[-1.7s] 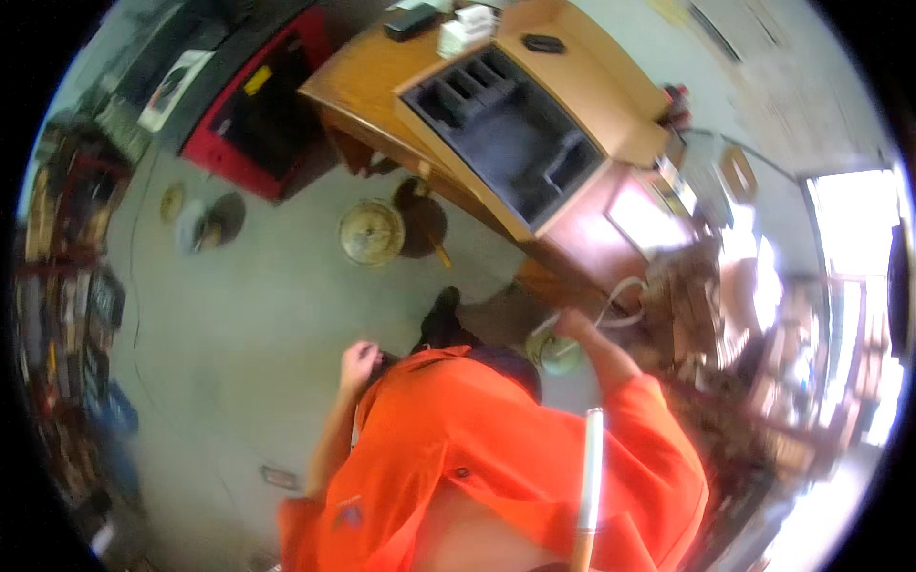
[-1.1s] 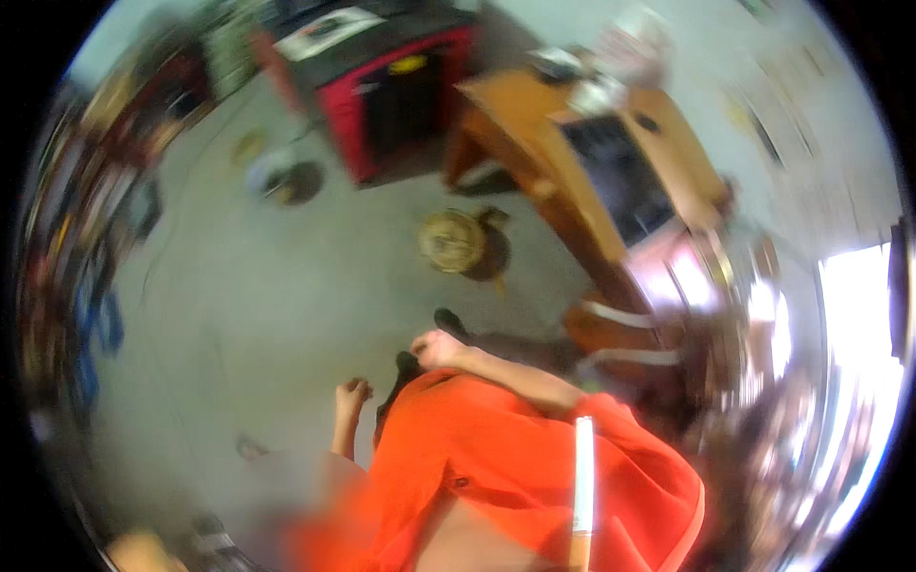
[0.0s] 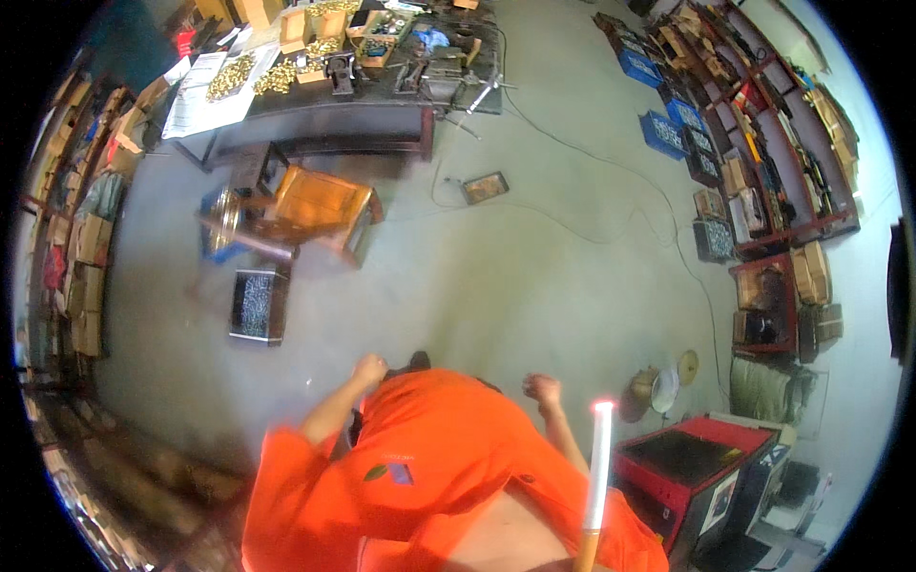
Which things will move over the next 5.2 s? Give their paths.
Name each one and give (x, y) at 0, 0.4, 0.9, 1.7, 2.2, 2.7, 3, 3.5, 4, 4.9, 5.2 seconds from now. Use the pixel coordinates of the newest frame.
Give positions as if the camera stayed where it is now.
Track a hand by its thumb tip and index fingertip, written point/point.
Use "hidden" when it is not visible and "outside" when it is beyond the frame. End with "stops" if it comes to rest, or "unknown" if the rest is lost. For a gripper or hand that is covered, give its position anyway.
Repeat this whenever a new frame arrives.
metal air blow gun with hose: (488, 89) (488, 89) (488, 89) (496, 91) (540, 124) hidden hidden hidden hidden (403, 186) (406, 163)
left hand: (381, 364)/(381, 368) (338, 270)/(340, 277) (348, 225)/(350, 230) (348, 117)/(347, 122) (333, 140)/(333, 145) (344, 148)/(337, 156) (328, 148)/(329, 149) (326, 149)/(326, 149) (325, 148)/(325, 148) (330, 149)/(331, 150) (332, 149)/(333, 150)
right hand: (532, 374)/(529, 373) (525, 308)/(523, 312) (475, 167)/(471, 165) (477, 120)/(475, 115) (527, 150)/(532, 149) (459, 207)/(462, 209) (456, 198)/(460, 203) (456, 193)/(464, 195) (428, 207)/(428, 210) (395, 204)/(397, 209) (403, 189)/(405, 187)

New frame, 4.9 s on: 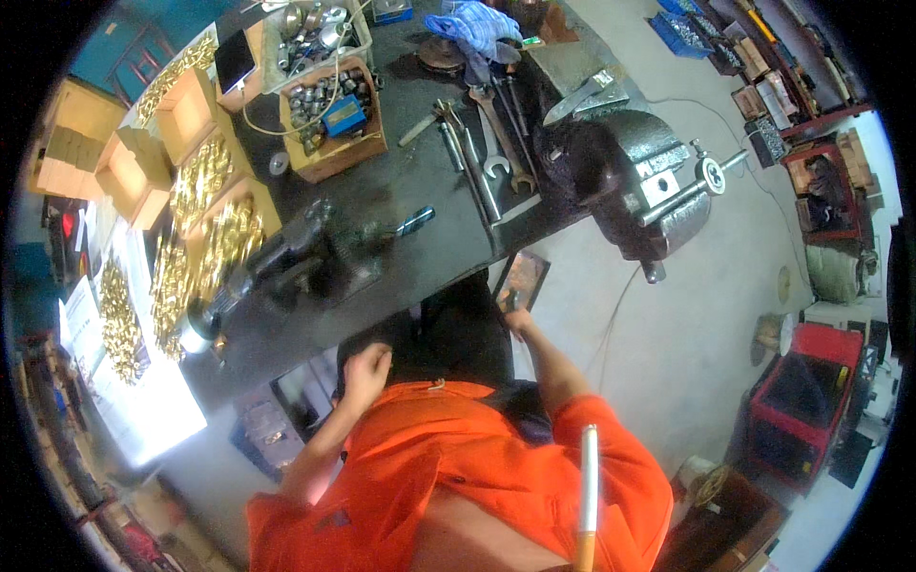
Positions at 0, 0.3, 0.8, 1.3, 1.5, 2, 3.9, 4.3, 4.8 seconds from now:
metal air blow gun with hose: (510, 302) (533, 297) (502, 352) (398, 339) (383, 349) (374, 339) (324, 369) stops
black machine crank handle: (415, 222) (415, 222) (415, 222) (415, 222) (415, 222) (415, 222) (447, 183) (430, 191) (433, 229)
left hand: (388, 354)/(387, 350) (389, 349)/(388, 344) (389, 354)/(392, 346) (362, 356)/(371, 357) (349, 356)/(354, 356) (328, 370)/(335, 369) (204, 315)/(209, 301) (207, 316)/(211, 306) (215, 316)/(210, 299)
right hand: (501, 320)/(509, 327) (535, 328)/(529, 315) (517, 385)/(504, 344) (434, 362)/(429, 357) (412, 379)/(406, 385) (395, 364)/(386, 348) (475, 168)/(458, 160) (448, 161)/(430, 158) (490, 174)/(479, 189)

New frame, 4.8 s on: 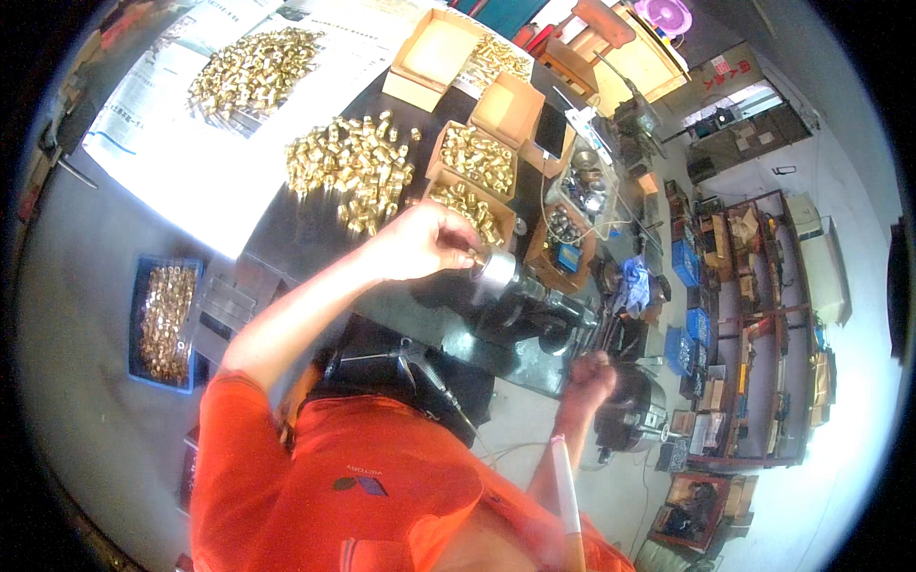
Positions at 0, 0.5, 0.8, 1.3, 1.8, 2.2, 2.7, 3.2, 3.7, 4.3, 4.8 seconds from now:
black machine crank handle: (587, 363) (601, 306) (571, 343) (583, 317) (589, 363) (607, 307) (570, 337) (568, 346) (569, 348) (605, 355) (624, 305)
small brass fitting: (478, 257) (478, 257) (475, 256) (475, 260) (473, 258) (465, 217) hidden hidden hidden hidden hidden
small brass fitting: hidden hidden hidden hidden hidden hidden (355, 224) (376, 232) (478, 254) (473, 257) (460, 256)
left hand: (468, 263)/(477, 252) (472, 266)/(475, 253) (468, 267)/(474, 253) (477, 252)/(471, 259) (476, 248)/(472, 254) (470, 219)/(466, 218) (365, 229)/(356, 220) (383, 241)/(372, 236) (473, 258)/(479, 250) (470, 266)/(475, 255) (457, 264)/(465, 251)
right hand: (606, 361)/(598, 362) (614, 299)/(609, 294) (584, 335)/(576, 333) (589, 306)/(581, 304) (606, 356)/(595, 356) (620, 295)/(612, 291) (582, 330)/(575, 326) (578, 337)/(573, 334) (581, 341)/(576, 339) (621, 344)/(613, 343) (627, 296)/(619, 293)

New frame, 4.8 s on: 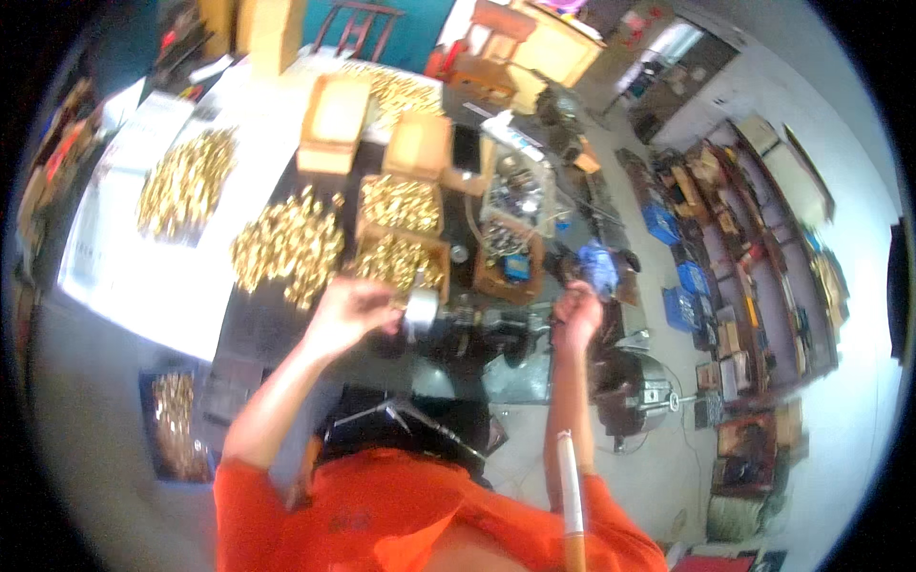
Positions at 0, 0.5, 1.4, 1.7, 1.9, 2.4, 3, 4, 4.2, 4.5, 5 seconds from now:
black machine crank handle: (574, 302) (538, 316) (580, 347) (582, 320) (579, 311) (555, 329) (584, 333) (568, 365) (543, 357) stops
small brass fitting: (398, 306) (396, 312) (409, 306) (408, 304) (408, 302) (413, 302) (414, 306) (400, 304) (378, 252) hidden hidden
left hand: (396, 314)/(401, 300) (397, 313)/(398, 300) (406, 311)/(406, 302) (406, 313)/(406, 304) (406, 313)/(408, 301) (404, 311)/(405, 301) (410, 311)/(410, 304) (389, 293)/(390, 289) (376, 255)/(373, 252) (327, 275)/(323, 268) (313, 304)/(306, 300)
right hand: (585, 287)/(575, 287) (543, 309)/(536, 305) (595, 331)/(587, 331) (595, 307)/(588, 305) (592, 294)/(585, 292) (550, 309)/(544, 304) (598, 319)/(592, 318) (587, 353)/(578, 353) (557, 346)/(552, 346) stops

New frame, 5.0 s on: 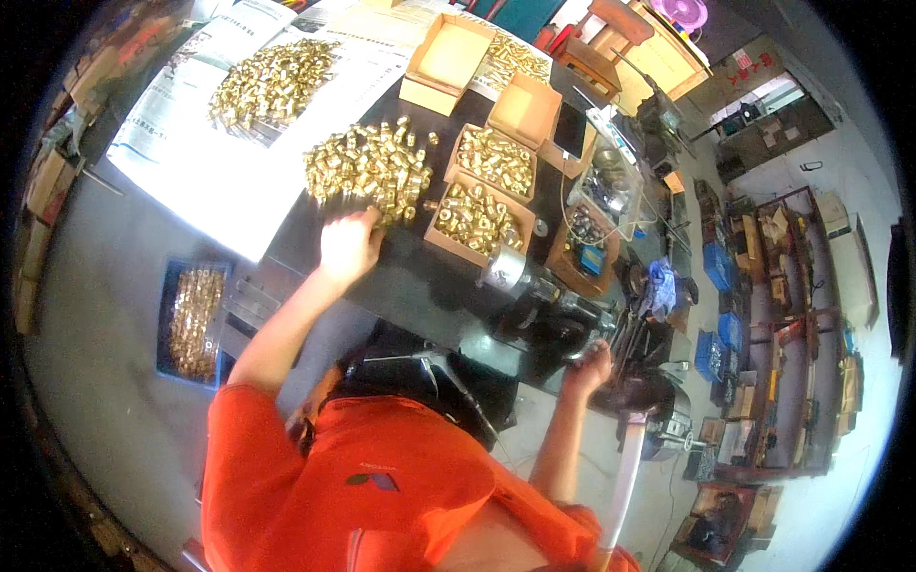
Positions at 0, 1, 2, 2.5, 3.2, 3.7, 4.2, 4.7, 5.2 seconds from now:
black machine crank handle: (590, 350) (590, 355) (596, 361) (592, 356) (638, 339) (597, 335) (599, 371) (616, 307) (601, 367)
small brass fitting: (379, 222) (490, 258) stops
left hand: (380, 233)/(373, 227) (485, 259)/(487, 252) (487, 254)/(488, 258) (485, 254)/(487, 259) (485, 266)/(489, 258) (488, 262)/(490, 256) (486, 267)/(492, 257) (492, 246)/(479, 268) (485, 248)/(476, 269)
right hand: (604, 344)/(598, 343) (607, 350)/(599, 348) (610, 354)/(602, 352) (609, 350)/(600, 349) (654, 328)/(646, 328) (605, 319)/(601, 310) (616, 360)/(608, 358) (623, 297)/(617, 291) (617, 357)/(610, 357)

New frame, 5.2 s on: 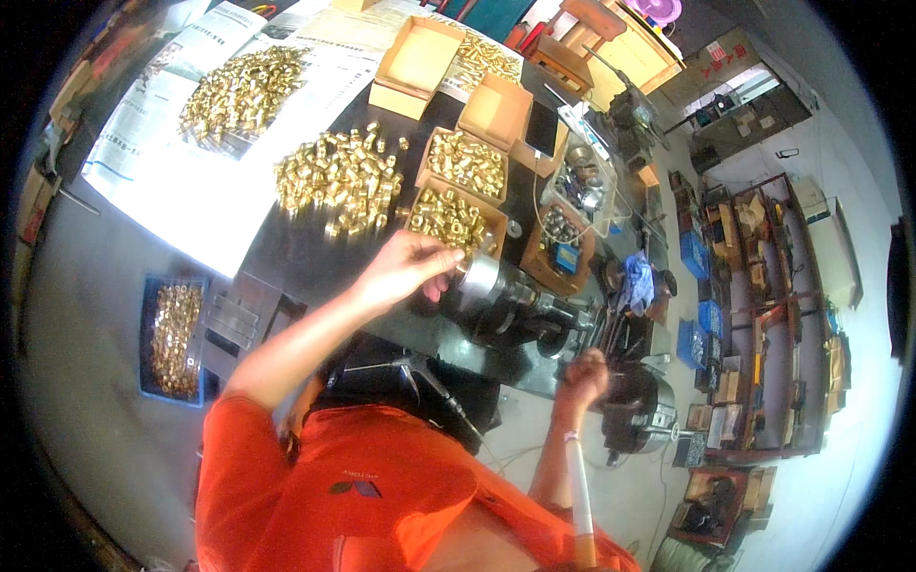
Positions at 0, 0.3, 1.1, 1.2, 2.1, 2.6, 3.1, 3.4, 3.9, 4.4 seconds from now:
black machine crank handle: (582, 365) (592, 303) (571, 340) (571, 339) (569, 350) (616, 340) (574, 336) (582, 330) (602, 361) (606, 305)
small brass fitting: hidden hidden (342, 222) (344, 228) (466, 261) (464, 264) (463, 264) (467, 266) (465, 263) (454, 258)
left hand: (459, 253)/(451, 274) (451, 257)/(449, 257) (346, 232)/(343, 218) (345, 236)/(340, 222) (461, 262)/(465, 258) (457, 273)/(467, 263) (458, 274)/(467, 259) (463, 270)/(465, 261) (461, 257)/(461, 258) (454, 247)/(453, 250)
right hand: (598, 354)/(590, 353) (600, 294)/(593, 289) (583, 330)/(579, 322) (583, 329)/(578, 322) (586, 344)/(578, 343) (633, 328)/(625, 330) (584, 320)/(577, 310) (586, 310)/(579, 303) (623, 350)/(614, 350) (619, 295)/(613, 289)

